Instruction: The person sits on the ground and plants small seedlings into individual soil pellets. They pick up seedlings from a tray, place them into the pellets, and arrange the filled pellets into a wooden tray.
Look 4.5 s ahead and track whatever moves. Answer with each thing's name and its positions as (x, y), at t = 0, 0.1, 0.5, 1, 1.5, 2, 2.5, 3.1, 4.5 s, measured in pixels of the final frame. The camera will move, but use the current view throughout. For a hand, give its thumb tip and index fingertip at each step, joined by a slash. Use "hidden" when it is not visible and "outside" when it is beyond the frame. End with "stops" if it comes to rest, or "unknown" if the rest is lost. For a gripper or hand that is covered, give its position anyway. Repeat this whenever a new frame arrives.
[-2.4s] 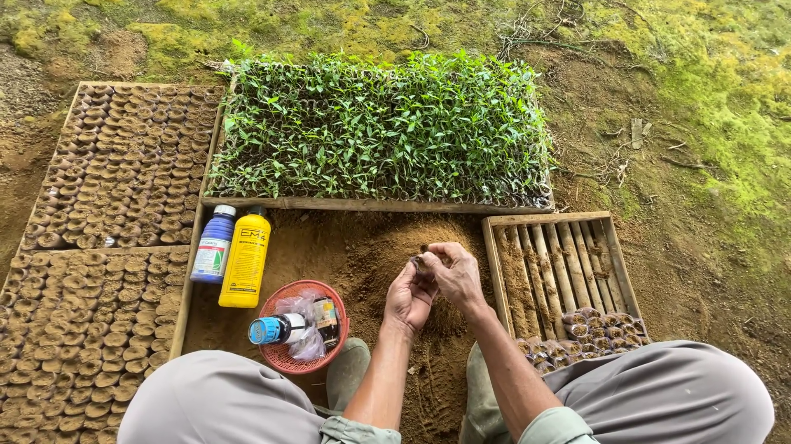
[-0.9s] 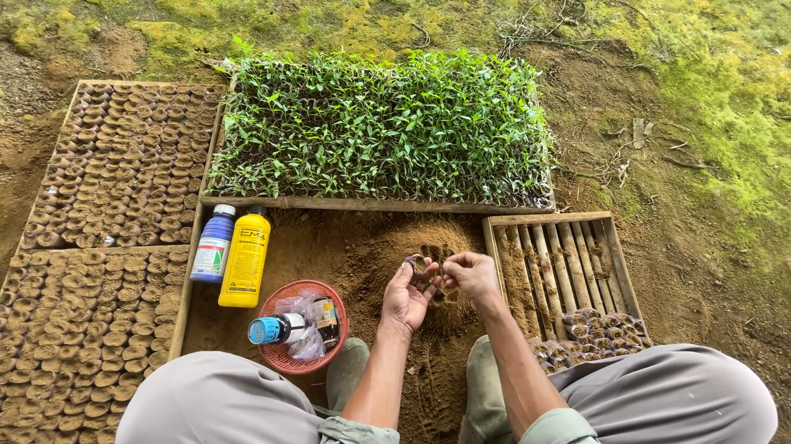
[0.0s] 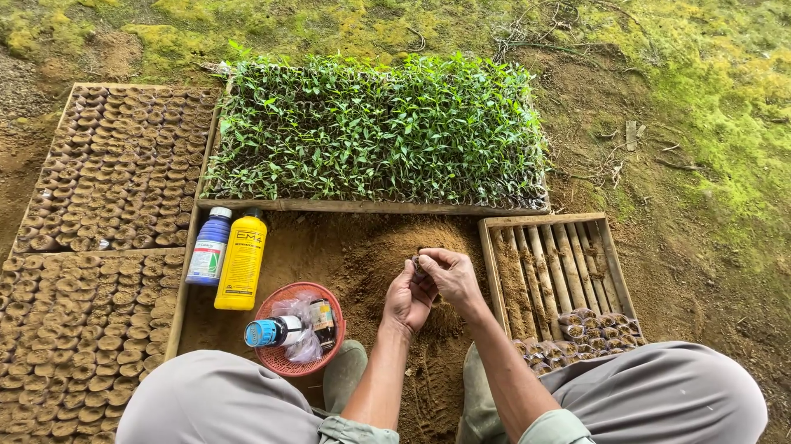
small soil-filled plastic pouch: (419, 265) (419, 265) (423, 268) (436, 274) (445, 270) (449, 265) (450, 268) (488, 261) (578, 304)
left hand: (408, 261)/(418, 261) (409, 260)/(418, 261) (411, 262)/(426, 261) (425, 263)/(436, 272) (431, 258)/(438, 268) (451, 270)/(443, 271) (443, 275)/(445, 273) (483, 264)/(476, 257) (578, 317)/(590, 293)
right hand: (420, 256)/(416, 252) (419, 258)/(415, 254) (425, 255)/(422, 253) (439, 269)/(432, 263) (453, 261)/(445, 262) (456, 262)/(451, 261) (458, 265)/(453, 265) (497, 264)/(493, 261) (577, 305)/(575, 301)

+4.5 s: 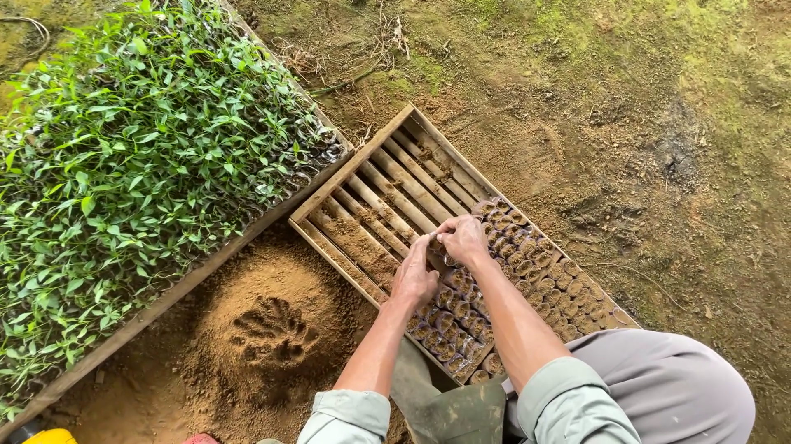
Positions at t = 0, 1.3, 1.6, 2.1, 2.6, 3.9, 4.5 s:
left hand: (438, 273)/(436, 236) (448, 273)/(439, 235) (445, 271)/(438, 234) (430, 255)/(425, 236) (433, 248)/(432, 256) (429, 246)/(428, 253) (425, 259)/(426, 230)

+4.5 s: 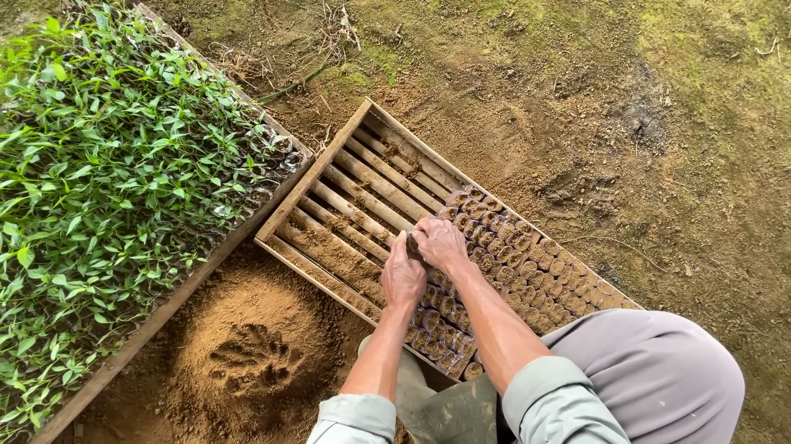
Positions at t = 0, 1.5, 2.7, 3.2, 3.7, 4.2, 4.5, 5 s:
small soil-filled plastic pouch: (413, 244) (389, 256) stops
left hand: (409, 264)/(406, 232) outside outside outside outside outside outside outside
right hand: (416, 233)/(414, 237) outside/(203, 435) outside outside outside outside outside outside

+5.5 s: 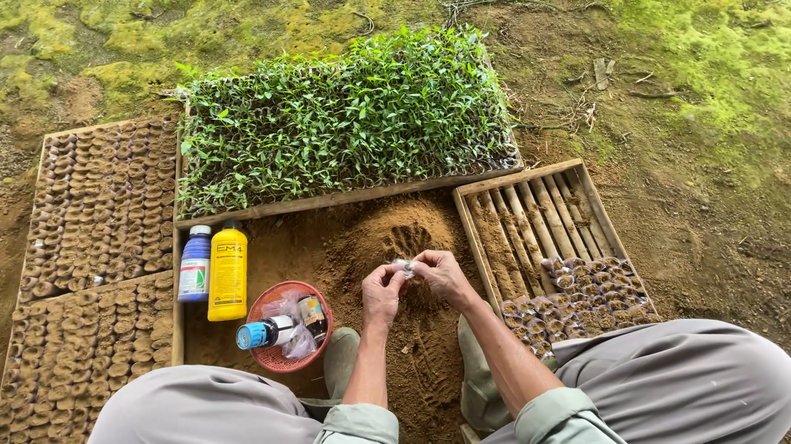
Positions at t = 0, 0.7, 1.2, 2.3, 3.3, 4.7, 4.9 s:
small clear plastic pouch: (404, 268) (398, 272) (390, 276) (384, 274) stops
left hand: (402, 270)/(404, 266) (391, 266)/(398, 272) (376, 270)/(383, 273) (367, 268)/(376, 271) stops
right hand: (411, 267)/(408, 269) (401, 272)/(404, 274) (401, 257)/(403, 264) (396, 260)/(395, 254) (396, 243)/(393, 244) (382, 266)/(377, 268) (382, 261)/(379, 261)

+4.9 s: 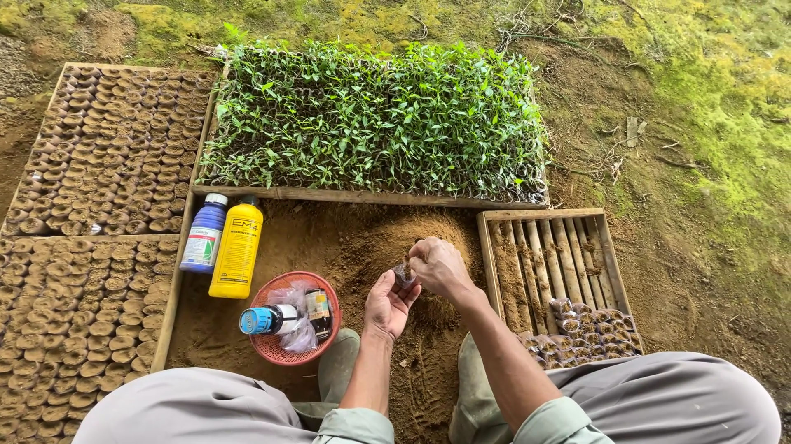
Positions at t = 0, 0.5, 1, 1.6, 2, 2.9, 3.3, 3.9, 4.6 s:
small clear plastic pouch: (403, 274) (403, 275) (404, 275) (399, 278) (403, 277) (391, 273) stops
left hand: (389, 270)/(394, 273) (388, 268)/(402, 267) (392, 271)/(398, 266) (387, 270)/(392, 267) (389, 268)/(395, 263) (380, 265)/(383, 259) (378, 263)/(377, 259) (376, 263)/(368, 262) (377, 263)/(370, 263)
right hand: (410, 261)/(407, 261) (408, 274)/(407, 281) (415, 266)/(415, 263) (397, 289)/(399, 275) (405, 277)/(406, 276) (425, 244)/(420, 247) (415, 252)/(415, 247) (393, 269)/(390, 264) (392, 273)/(393, 270)

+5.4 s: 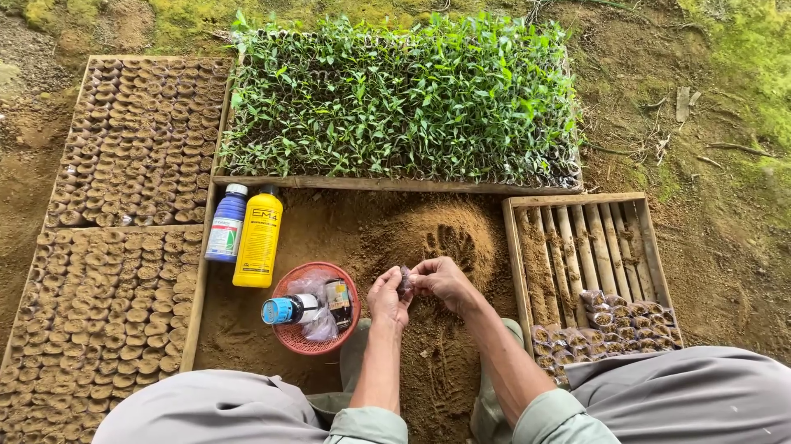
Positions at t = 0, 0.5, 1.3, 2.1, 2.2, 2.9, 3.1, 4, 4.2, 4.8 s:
left hand: (395, 271)/(392, 268) (394, 271)/(393, 270) (393, 273)/(393, 271) (396, 272)/(396, 270) (396, 272)/(395, 270) (396, 270)/(395, 268) (396, 270)/(395, 269) (403, 272)/(405, 271) (401, 271)/(403, 272) (404, 270)/(409, 270)

